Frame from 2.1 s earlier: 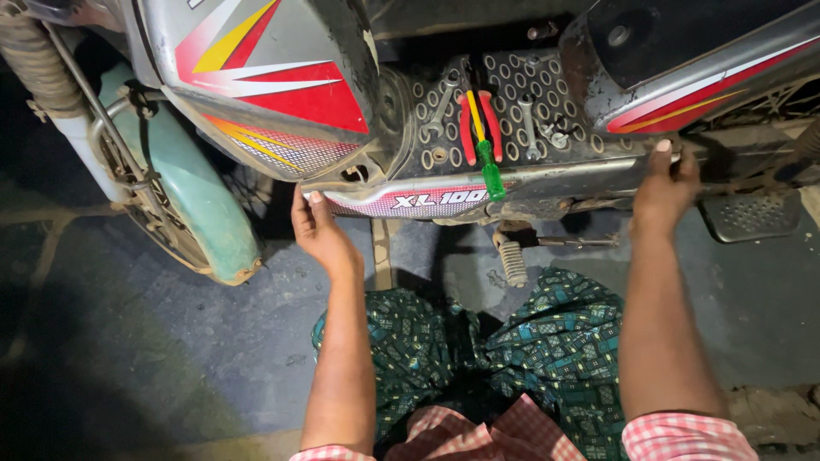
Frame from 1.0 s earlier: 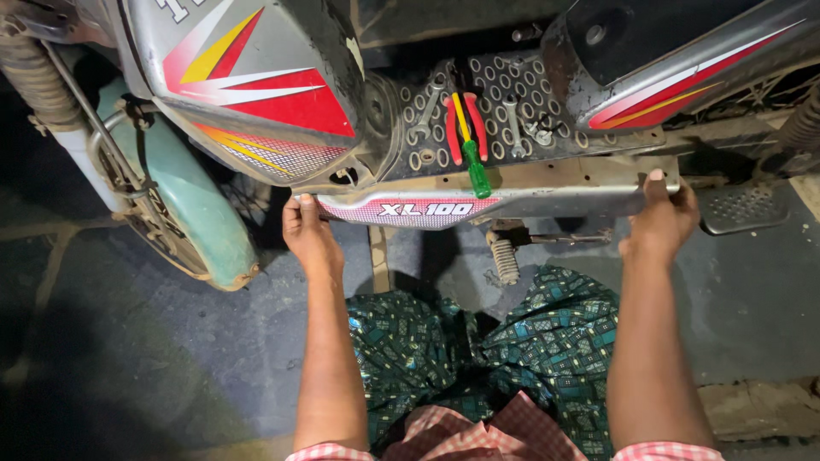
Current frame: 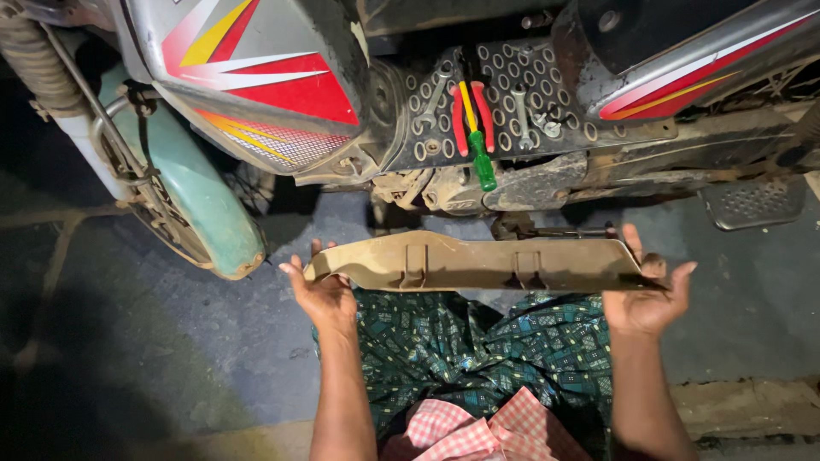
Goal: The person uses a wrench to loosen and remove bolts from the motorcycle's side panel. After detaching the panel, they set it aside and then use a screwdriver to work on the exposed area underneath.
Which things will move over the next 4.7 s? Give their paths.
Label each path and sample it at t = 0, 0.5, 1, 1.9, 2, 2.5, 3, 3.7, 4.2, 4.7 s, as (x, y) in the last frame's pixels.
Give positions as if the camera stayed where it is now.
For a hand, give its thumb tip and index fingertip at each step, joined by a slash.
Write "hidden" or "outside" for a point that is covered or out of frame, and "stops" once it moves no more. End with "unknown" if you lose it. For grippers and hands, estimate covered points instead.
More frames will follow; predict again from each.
long XL 100 side panel: (477, 262) (479, 283) (454, 269) (457, 260) (456, 260) (467, 245) (488, 222) (477, 235) (453, 247) (396, 274)
silver bolt with washer: (552, 128) (552, 128) (552, 128) (551, 132) (555, 134) (478, 251) (259, 334) stops
silver bolt with washer: (541, 120) (541, 120) (541, 120) (541, 120) (541, 120) (541, 120) (541, 120) (503, 230) (446, 261) (255, 342)
left hand: (282, 268)/(300, 254) (303, 298)/(343, 256) (302, 300)/(333, 270) (302, 290)/(334, 260) (302, 288)/(334, 257) (321, 265)/(352, 237) (340, 237)/(366, 213) (333, 248)/(361, 224) (314, 270)/(341, 245) (255, 324)/(281, 292)
right hand: (697, 268)/(652, 264) (645, 273)/(639, 248) (622, 207)/(617, 194) (563, 132)/(552, 121) (566, 137)/(554, 127) (481, 250)/(478, 250) (547, 147)/(535, 137) (519, 231)/(507, 219) (446, 261)/(446, 255) (484, 242)/(496, 212)

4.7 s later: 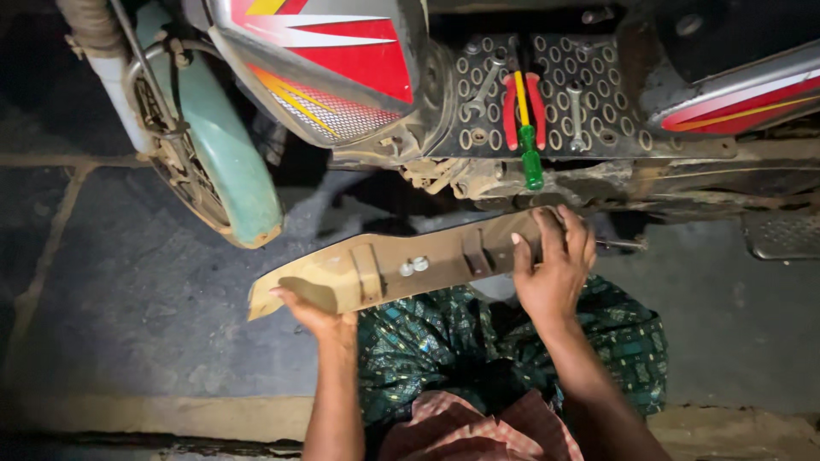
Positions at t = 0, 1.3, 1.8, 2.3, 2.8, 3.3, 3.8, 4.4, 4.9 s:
long XL 100 side panel: (423, 262) (298, 301) (298, 321) (291, 316) (277, 316) (257, 332) (259, 323) stops
green and yellow screwdriver: (528, 146) (528, 146) (528, 146) (528, 146) (528, 146) (528, 146) (528, 146) (528, 146) (562, 170)
left hand: (270, 293)/(297, 263) (190, 378)/(222, 361) (204, 362)/(234, 356) (206, 347)/(227, 349) (228, 335)/(237, 334) (246, 345)/(240, 355) (258, 300)/(265, 301) (464, 234)/(462, 231) (520, 252)/(517, 252)
right hand: (518, 242)/(536, 214) (393, 232)/(392, 225) (398, 263)/(393, 269) (379, 278)/(374, 281) (388, 284)/(386, 298) (344, 297)/(341, 284) (343, 390)/(357, 379) (552, 199)/(535, 198) (553, 187)/(547, 186)

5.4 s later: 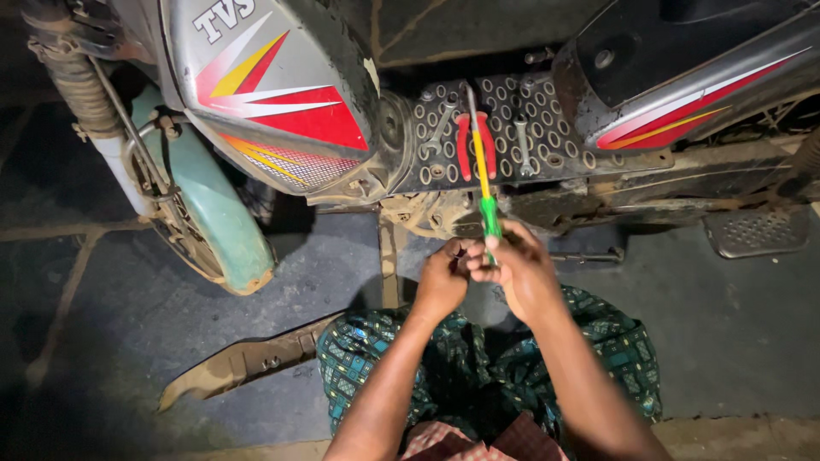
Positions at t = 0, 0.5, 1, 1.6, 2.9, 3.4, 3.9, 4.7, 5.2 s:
green and yellow screwdriver: (489, 214) (541, 301) (565, 238) (559, 208) (579, 212) (575, 213) (567, 208) (556, 222) (546, 230)
left hand: (466, 264)/(474, 242) (492, 230)/(498, 217) (534, 211)/(530, 199) (532, 224)/(547, 184) (543, 208)/(563, 182) (544, 207)/(562, 182) (536, 228)/(550, 194) (536, 233)/(552, 203) (534, 235)/(553, 202)
right hand: (492, 240)/(486, 226) (525, 320)/(532, 309) (544, 256)/(559, 243) (542, 226)/(552, 203) (554, 221)/(569, 210) (552, 225)/(567, 208) (547, 221)/(567, 211) (528, 241)/(547, 226) (520, 249)/(541, 235)

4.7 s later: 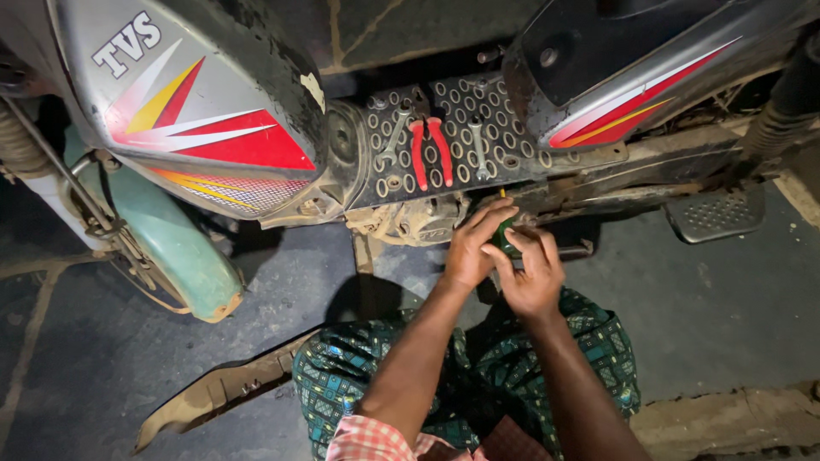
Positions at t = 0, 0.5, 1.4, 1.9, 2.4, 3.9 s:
green and yellow screwdriver: (506, 233) (498, 239) (496, 231) (514, 238) (503, 224) (507, 196)
left hand: (502, 237)/(514, 206) (500, 239)/(515, 205) (493, 238)/(502, 203) (507, 244)/(522, 209) (506, 224)/(508, 187) (500, 214)/(506, 165)
right hand: (491, 248)/(508, 231) (485, 255)/(504, 240) (491, 246)/(508, 232) (505, 252)/(527, 242) (506, 227)/(510, 208) (510, 211)/(518, 190)

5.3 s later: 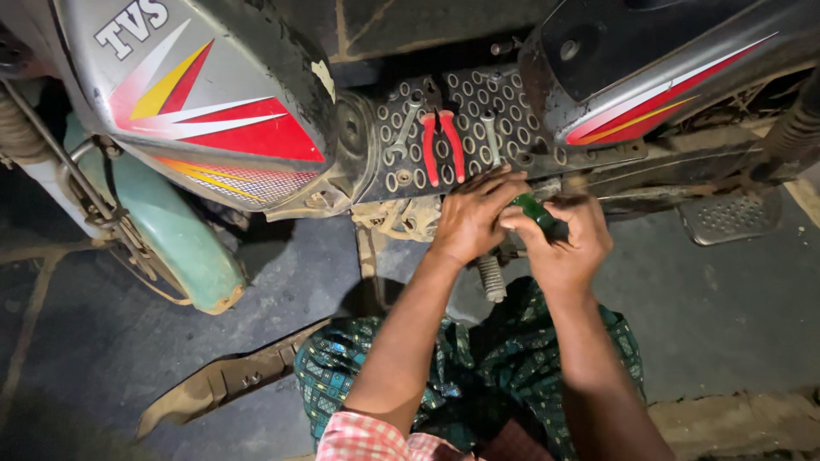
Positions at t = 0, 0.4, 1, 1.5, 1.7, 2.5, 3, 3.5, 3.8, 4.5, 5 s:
green and yellow screwdriver: (529, 207) (523, 204) (521, 210) (519, 207) (519, 209) (524, 212) (517, 203) (526, 213) (539, 226) (537, 224) (496, 219)
left hand: (505, 213)/(523, 186) (517, 215)/(528, 174) (507, 214)/(524, 187) (513, 223)/(523, 180) (514, 219)/(522, 188) (515, 217)/(523, 188) (508, 216)/(524, 179) (512, 223)/(529, 177) (525, 235)/(533, 193) (516, 236)/(524, 199) (497, 229)/(495, 193)
right hand: (510, 212)/(542, 199) (531, 215)/(536, 196) (498, 222)/(532, 207) (506, 218)/(536, 208) (493, 216)/(534, 212) (500, 217)/(538, 211) (513, 217)/(525, 201) (514, 224)/(545, 219) (526, 229)/(553, 222) (533, 230)/(556, 222) (495, 219)/(499, 197)

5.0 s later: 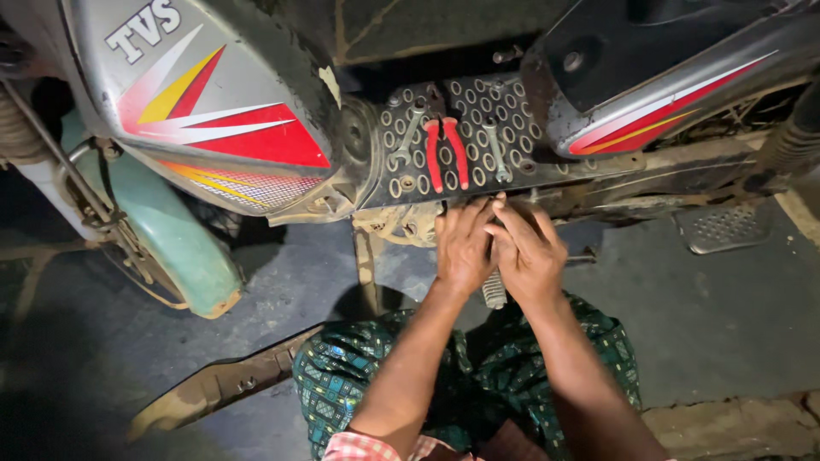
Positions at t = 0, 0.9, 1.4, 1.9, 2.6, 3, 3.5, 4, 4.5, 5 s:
green and yellow screwdriver: (497, 224) (489, 238) (476, 241) (496, 231) (506, 231) (505, 234) (445, 242) (412, 231) (395, 235) (380, 236)
left hand: (498, 233)/(497, 198) (487, 229)/(487, 205) (487, 231)/(486, 200) (489, 238)/(493, 215) (499, 239)/(494, 221) (491, 247)/(491, 229) (435, 245)/(432, 223) (404, 235)/(396, 211) (390, 238)/(389, 220) (382, 243)/(363, 206)
right hand: (497, 223)/(502, 202) (459, 234)/(482, 221) (471, 242)/(468, 219) (473, 234)/(502, 224) (500, 233)/(503, 212) (491, 234)/(502, 221) (445, 249)/(448, 243) (405, 234)/(409, 228) (391, 245)/(399, 235) (385, 249)/(388, 238)

